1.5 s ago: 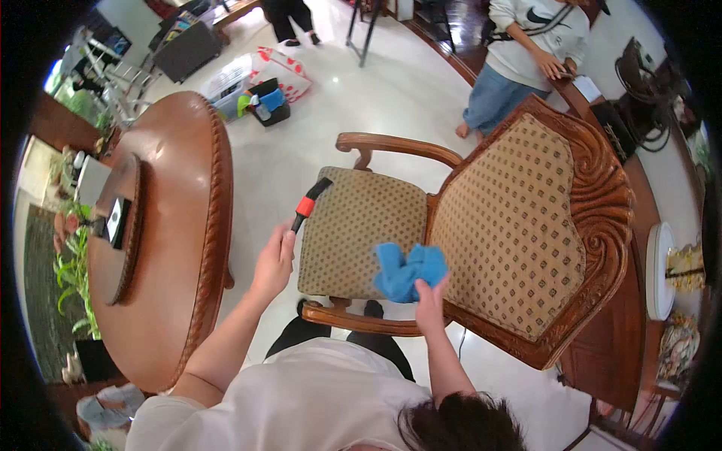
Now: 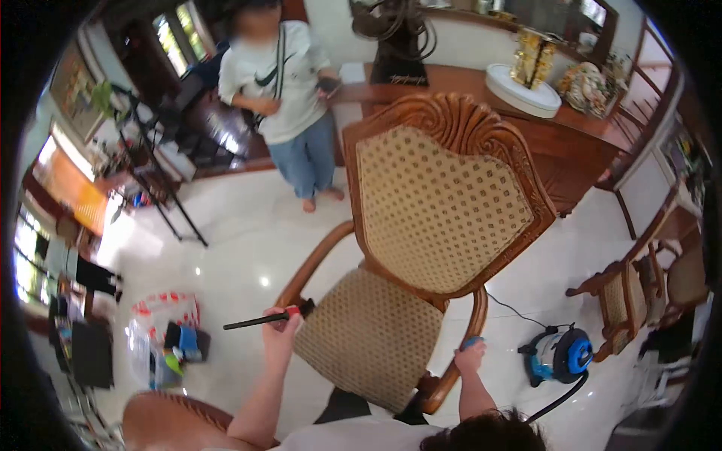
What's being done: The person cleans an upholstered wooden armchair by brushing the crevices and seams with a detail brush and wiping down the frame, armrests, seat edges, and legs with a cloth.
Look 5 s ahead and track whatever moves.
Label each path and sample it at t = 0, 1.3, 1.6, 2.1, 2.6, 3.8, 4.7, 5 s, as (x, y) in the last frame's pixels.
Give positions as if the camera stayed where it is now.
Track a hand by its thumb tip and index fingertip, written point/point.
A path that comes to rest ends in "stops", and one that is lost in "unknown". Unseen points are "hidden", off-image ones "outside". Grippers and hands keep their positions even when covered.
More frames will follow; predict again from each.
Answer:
black and red detail brush: (273, 318) (365, 112) (380, 114) (376, 109) (432, 163) (503, 201) (552, 160) (565, 195)
left hand: (293, 313)/(283, 305) (402, 109)/(398, 105) (411, 110)/(407, 106) (414, 113)/(408, 110) (476, 156)/(471, 149) (538, 195)/(538, 187) (550, 193)/(546, 177) (555, 211)/(561, 202)
right hand: (454, 349)/(481, 337) (439, 359)/(478, 345) stops

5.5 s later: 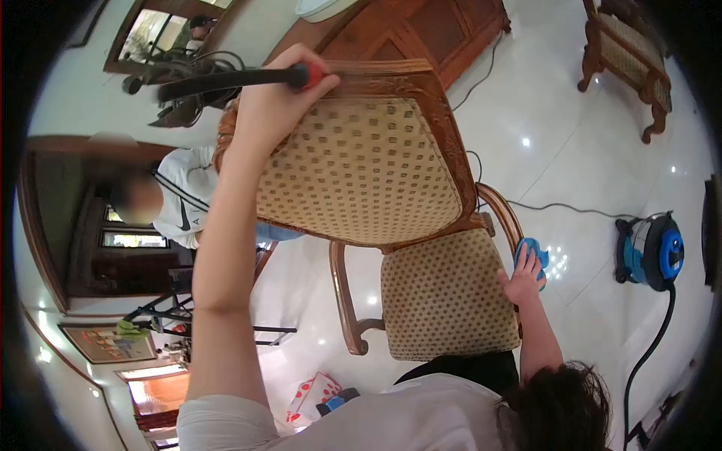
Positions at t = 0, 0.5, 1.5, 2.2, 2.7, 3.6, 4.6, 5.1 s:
black and red detail brush: (254, 78) (251, 284) (276, 296) (230, 207) (350, 132) (388, 139) (289, 158) (354, 121)
blue microfiber cloth: (532, 258) (297, 94) (345, 105) (337, 89) (410, 97) (437, 114) (411, 96) (436, 113)
left hand: (337, 76)/(319, 68) (296, 259)/(285, 257) (319, 279)/(308, 275) (271, 158)/(254, 154) (362, 80)/(353, 73) (399, 84)/(394, 75) (355, 123)/(338, 116) (400, 68)/(381, 67)
right hand: (501, 276)/(527, 243) (303, 96)/(280, 82) (283, 65)/(302, 54) (329, 106)/(313, 80) (411, 107)/(391, 85) (419, 118)/(414, 102) (386, 84)/(381, 74) (429, 94)/(446, 85)

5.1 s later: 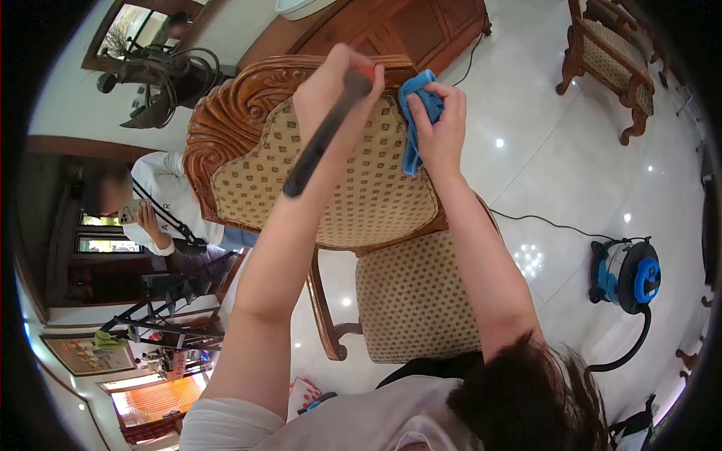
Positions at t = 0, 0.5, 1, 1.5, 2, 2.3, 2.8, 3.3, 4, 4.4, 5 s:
black and red detail brush: (333, 121) (333, 147) (275, 163) (258, 170) (328, 166) (367, 149) (244, 194) (218, 220) (195, 245) (195, 226) (181, 242)
blue microfiber cloth: (419, 113) (417, 112) (404, 107) (405, 98) (446, 139) (432, 125) (353, 113) (263, 149) (232, 173) (230, 167) (213, 171)
left hand: (384, 65)/(364, 63) (379, 77)/(362, 78) (297, 78)/(283, 84) (282, 86)/(268, 93) (380, 110)/(363, 97) (403, 98)/(389, 93) (239, 131)/(233, 133) (210, 168)/(201, 170) (191, 197)/(186, 203) (198, 182)/(191, 182) (193, 206)/(188, 211)
right hand: (412, 93)/(430, 84) (409, 96)/(427, 86) (353, 78)/(358, 64) (368, 76)/(364, 56) (408, 116)/(407, 102) (429, 114)/(440, 104) (340, 94)/(350, 74) (238, 163)/(217, 159) (210, 179)/(194, 178) (213, 160)/(204, 153) (199, 188)/(185, 188)

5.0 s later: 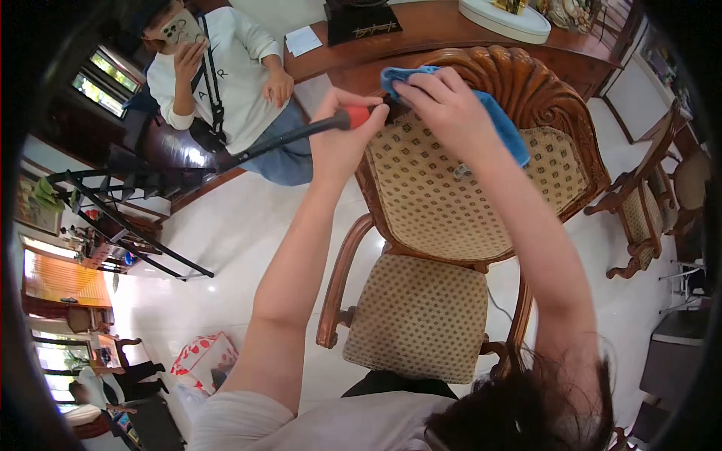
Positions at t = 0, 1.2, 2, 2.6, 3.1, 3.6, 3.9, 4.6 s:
black and red detail brush: (310, 130) (311, 145) (291, 165) (277, 237) (321, 186) (325, 197) (351, 204) (308, 249)
blue microfiber cloth: (479, 110) (418, 106) (424, 128) (384, 141) (441, 210) (420, 240) (435, 258) (394, 188)
left hand: (385, 106)/(366, 104) (363, 120)/(349, 110) (330, 151)/(323, 143) (313, 216)/(303, 215) (344, 148)/(332, 145) (349, 155)/(339, 153) (366, 154)/(355, 157) (327, 213)/(318, 215)
right hand: (420, 99)/(406, 82) (420, 113)/(395, 96) (374, 136)/(362, 125) (370, 162)/(340, 152) (403, 237)/(390, 232) (435, 249)/(420, 237) (445, 253)/(432, 240) (380, 196)/(366, 179)

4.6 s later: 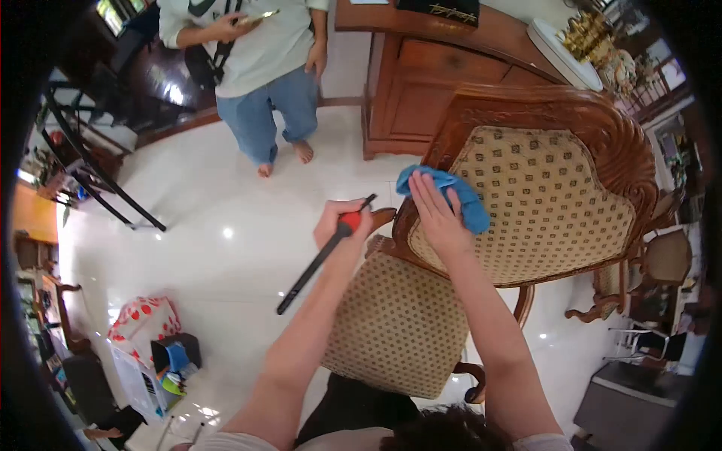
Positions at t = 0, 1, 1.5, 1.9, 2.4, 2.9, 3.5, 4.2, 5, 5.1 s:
black and red detail brush: (329, 246) (307, 287) (304, 279) (323, 260) (325, 263) (327, 251) (333, 266) (379, 276) (467, 294) (464, 292)
blue microfiber cloth: (451, 196) (423, 187) (433, 196) (431, 186) (412, 180) (450, 138) (544, 117) (590, 162) (626, 214) (639, 218)
left hand: (367, 204)/(355, 204) (341, 256)/(333, 253) (347, 251)/(338, 245) (378, 233)/(368, 225) (380, 235)/(368, 229) (383, 220)/(370, 215) (402, 230)/(386, 223) (445, 247)/(432, 240) (517, 270)/(506, 262) (514, 267)/(503, 257)
right hand: (429, 199)/(420, 174) (436, 180)/(416, 166) (457, 177)/(445, 151) (463, 152)/(453, 137) (412, 177)/(417, 163) (455, 91)/(465, 84) (599, 81)/(604, 85) (620, 124)/(639, 122) (627, 205)/(638, 189) (660, 184)/(665, 179)

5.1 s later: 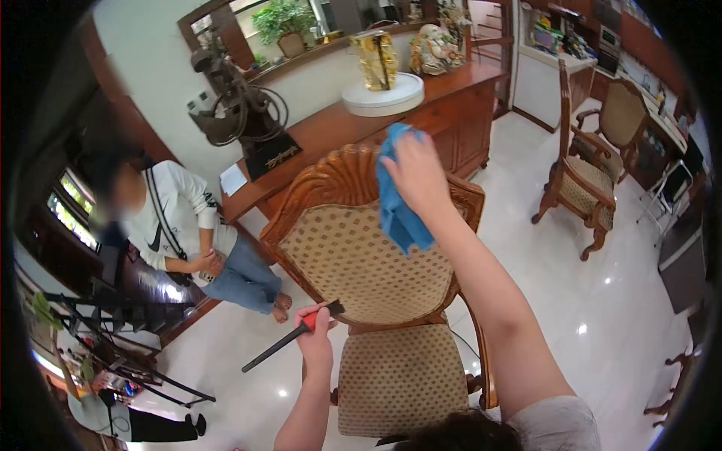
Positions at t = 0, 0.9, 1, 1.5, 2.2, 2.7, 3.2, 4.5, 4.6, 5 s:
black and red detail brush: (294, 334) (346, 326) (345, 331) (366, 337) (439, 316) (478, 340) (471, 329) (390, 360) (391, 361) (400, 358)
blue microfiber cloth: (398, 197) (493, 247) (505, 271) (484, 299) (491, 328) (493, 379) (494, 376) (463, 279) (463, 281) (487, 326)
left hand: (323, 307)/(317, 306) (375, 306)/(367, 305) (373, 312)/(366, 311) (392, 325)/(386, 322) (466, 313)/(459, 306) (494, 326)/(495, 325) (485, 315)/(484, 312) (420, 356)/(413, 354) (420, 358)/(414, 356) (426, 356)/(419, 353)
right hand: (390, 156)/(396, 145) (509, 225)/(515, 217) (504, 264)/(509, 258) (467, 291)/(465, 278) (481, 324)/(486, 309) (485, 382)/(498, 373) (486, 377)/(499, 368) (458, 284)/(467, 274) (461, 289)/(469, 277) (484, 328)/(492, 320)

